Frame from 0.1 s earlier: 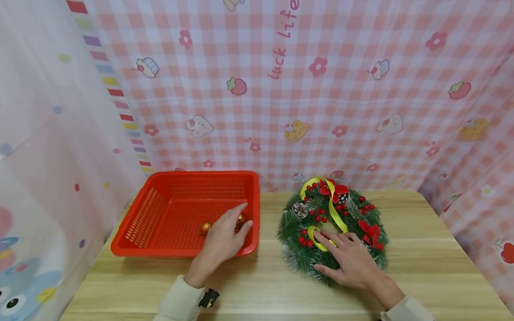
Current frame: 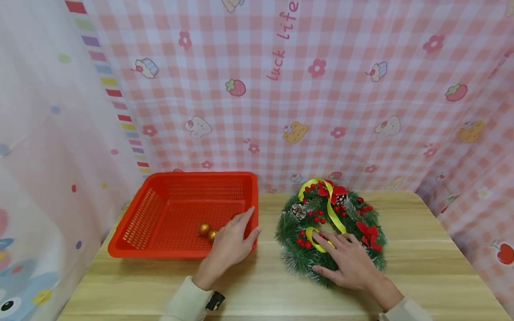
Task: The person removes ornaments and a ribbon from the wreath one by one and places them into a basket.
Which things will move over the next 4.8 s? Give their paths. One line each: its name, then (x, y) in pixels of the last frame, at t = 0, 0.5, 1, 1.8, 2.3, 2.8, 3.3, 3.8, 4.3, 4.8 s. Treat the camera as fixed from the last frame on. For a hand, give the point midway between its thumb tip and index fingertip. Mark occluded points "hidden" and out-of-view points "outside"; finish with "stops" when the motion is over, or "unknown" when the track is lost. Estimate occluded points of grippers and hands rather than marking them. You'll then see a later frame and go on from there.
yellow ribbon: (330, 209) (330, 209) (330, 209) (330, 209) (330, 209) (329, 207) (300, 195) (241, 183) (227, 203) (243, 200)
left hand: (255, 214) (259, 217) (260, 215) (286, 219) (335, 228) (324, 217) (291, 194) (224, 179) (189, 202) (230, 198)
right hand: (308, 244) (313, 238) (350, 207) (345, 206) unknown

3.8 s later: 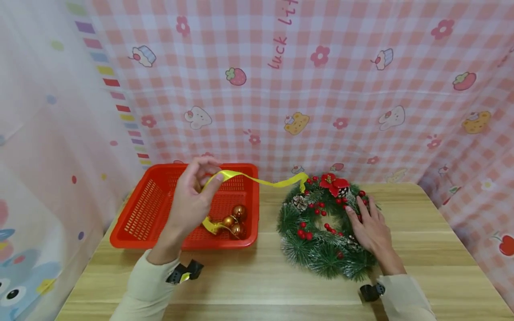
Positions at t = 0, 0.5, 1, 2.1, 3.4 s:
yellow ribbon: (241, 175) (227, 195) (243, 193) (257, 187) (187, 192)
left hand: (223, 170) (188, 194) (230, 191) (254, 179) (178, 159)

